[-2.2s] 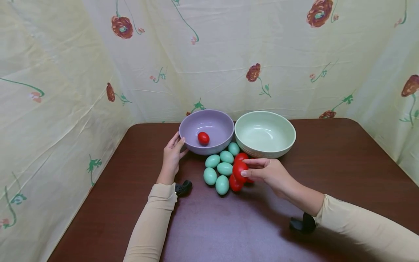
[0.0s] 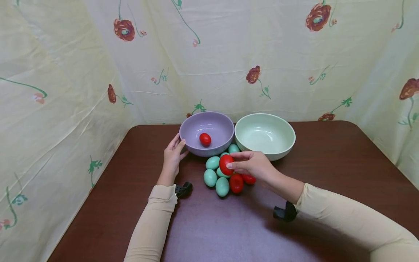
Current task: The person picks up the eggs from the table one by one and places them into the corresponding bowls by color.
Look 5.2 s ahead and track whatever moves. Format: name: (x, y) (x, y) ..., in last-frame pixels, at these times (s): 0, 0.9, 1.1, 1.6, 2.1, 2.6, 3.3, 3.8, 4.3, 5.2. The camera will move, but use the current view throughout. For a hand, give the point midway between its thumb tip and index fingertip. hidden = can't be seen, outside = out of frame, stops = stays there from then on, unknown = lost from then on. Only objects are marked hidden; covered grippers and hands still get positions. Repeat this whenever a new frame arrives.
red egg: (227, 164) (215, 138) (216, 134) (212, 127) (206, 122) (206, 122) (204, 125) (207, 126) (210, 127) (209, 132)
right hand: (228, 159) (217, 133) (217, 130) (214, 123) (209, 117) (206, 117) (205, 122) (208, 123) (210, 123) (208, 129)

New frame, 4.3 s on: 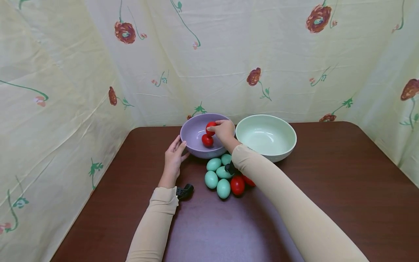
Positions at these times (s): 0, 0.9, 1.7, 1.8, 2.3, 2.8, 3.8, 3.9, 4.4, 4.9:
red egg: (211, 129) (211, 134) (208, 139) (209, 139) (208, 141) (215, 136) stops
right hand: (211, 125) (208, 131) (204, 136) (204, 136) (205, 137) (205, 131) (230, 147) (233, 149) (246, 158) (251, 165)

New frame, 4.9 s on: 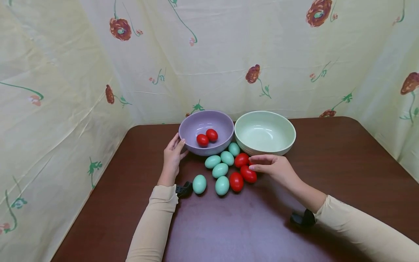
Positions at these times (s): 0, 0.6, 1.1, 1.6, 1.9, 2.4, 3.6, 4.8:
red egg: (248, 174) (248, 174) (248, 174) (249, 174) (248, 175) (246, 177) (246, 173) (242, 160)
right hand: (250, 162) (251, 166) (250, 169) (248, 171) (247, 172) (243, 175) (244, 170) (240, 158)

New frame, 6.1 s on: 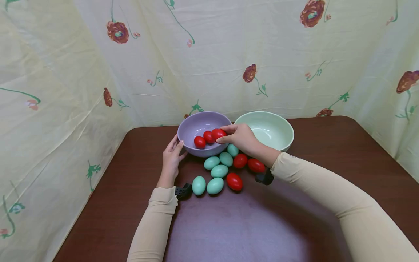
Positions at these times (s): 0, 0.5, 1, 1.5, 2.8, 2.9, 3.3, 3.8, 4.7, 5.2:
red egg: (219, 136) (215, 127) (211, 123) (212, 123) (212, 134) (212, 134) (213, 135) (215, 135) (219, 134) (219, 134)
right hand: (217, 133) (213, 124) (209, 120) (210, 121) (210, 133) (210, 134) (210, 133) (204, 130) (225, 163) (232, 172)

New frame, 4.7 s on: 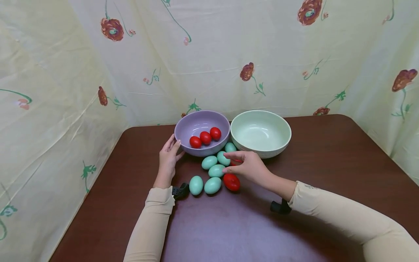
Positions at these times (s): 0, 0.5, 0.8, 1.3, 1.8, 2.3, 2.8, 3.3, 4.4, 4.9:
red egg: (232, 183) (232, 183) (232, 183) (231, 182) (231, 181) (231, 181) (231, 181) (230, 175) (223, 162) (217, 155)
right hand: (222, 163) (229, 172) (231, 175) (231, 179) (230, 180) (229, 181) (229, 181) (228, 175) (221, 160) (214, 152)

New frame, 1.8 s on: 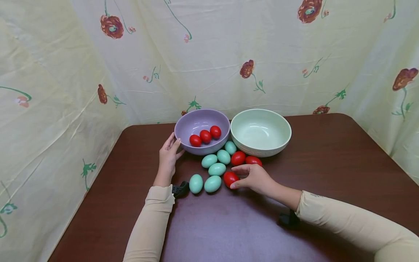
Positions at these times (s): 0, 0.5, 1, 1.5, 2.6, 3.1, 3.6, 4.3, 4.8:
red egg: (231, 180) (231, 180) (230, 179) (230, 174) (223, 160) (217, 153) (213, 144) (210, 133) (209, 132)
right hand: (229, 178) (229, 179) (229, 179) (228, 173) (221, 158) (214, 151) (211, 141) (208, 129) (207, 129)

